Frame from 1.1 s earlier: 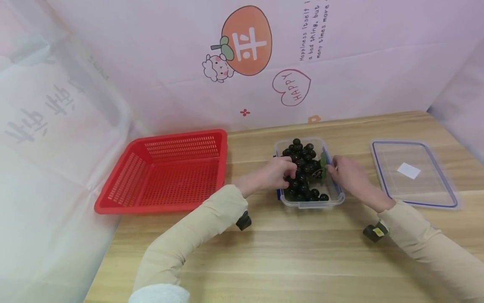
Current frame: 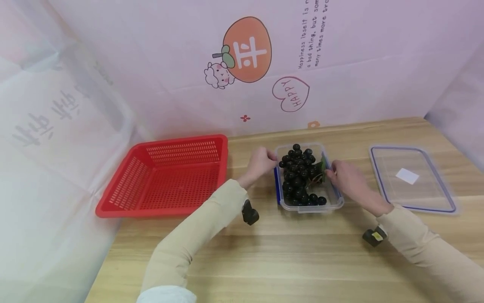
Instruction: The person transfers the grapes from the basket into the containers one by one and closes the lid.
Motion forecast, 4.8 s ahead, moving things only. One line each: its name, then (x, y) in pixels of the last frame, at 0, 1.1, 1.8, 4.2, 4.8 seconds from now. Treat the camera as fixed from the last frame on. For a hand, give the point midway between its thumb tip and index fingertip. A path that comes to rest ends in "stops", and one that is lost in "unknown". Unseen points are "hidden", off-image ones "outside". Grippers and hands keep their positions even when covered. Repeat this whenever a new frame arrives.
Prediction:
clear plastic lid with blue seal: (411, 178) (411, 178) (411, 178) hidden (396, 168)
right hand: (335, 174) (334, 173) (363, 167) unknown

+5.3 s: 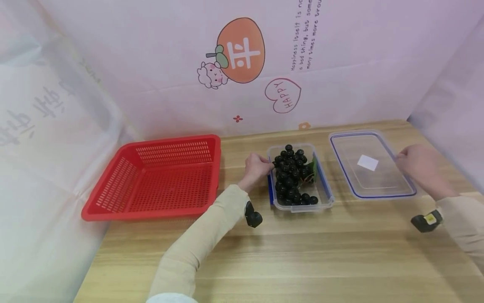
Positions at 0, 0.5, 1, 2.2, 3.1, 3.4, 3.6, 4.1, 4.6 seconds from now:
clear plastic lid with blue seal: (371, 164) (361, 163) (347, 163) (321, 165) (309, 164) (310, 161) (313, 156) (317, 141) (310, 130)
left hand: (277, 167) (277, 168) (277, 167) (276, 166) (284, 160) (284, 157) (283, 154) (280, 145) (280, 140)
right hand: (405, 162) (393, 156) (379, 154) (352, 156) (339, 153) (339, 147) (341, 143) (337, 145) (341, 139)

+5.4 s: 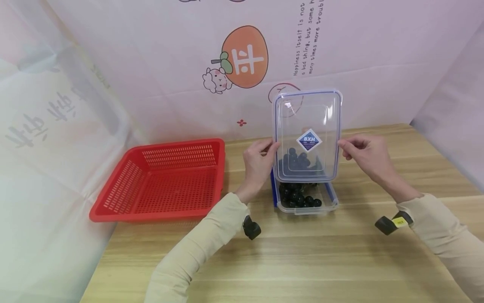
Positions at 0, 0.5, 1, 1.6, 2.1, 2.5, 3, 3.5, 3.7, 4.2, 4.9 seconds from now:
clear plastic lid with blue seal: (307, 136) (305, 152) (304, 162) (303, 170) (304, 171) (303, 171) (303, 172) (302, 173) (304, 174) stops
left hand: (283, 141) (282, 153) (281, 163) (283, 170) (284, 172) (284, 172) (284, 174) (284, 175) (284, 175) (287, 175) (290, 177)
right hand: (343, 145) (340, 154) (336, 164) (333, 170) (330, 171) (330, 170) (329, 170) (329, 169) (329, 169) (329, 170) (329, 175)

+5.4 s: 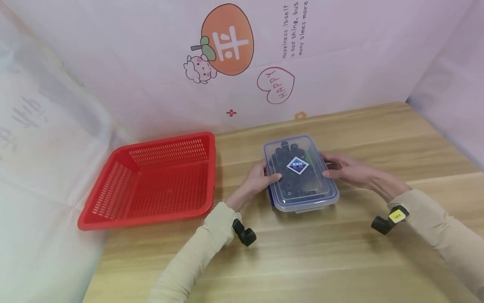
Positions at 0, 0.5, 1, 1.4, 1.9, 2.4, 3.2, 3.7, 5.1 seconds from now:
right hand: (323, 164) (325, 164) (327, 165) (332, 165) (334, 162) (333, 164) (330, 164) stops

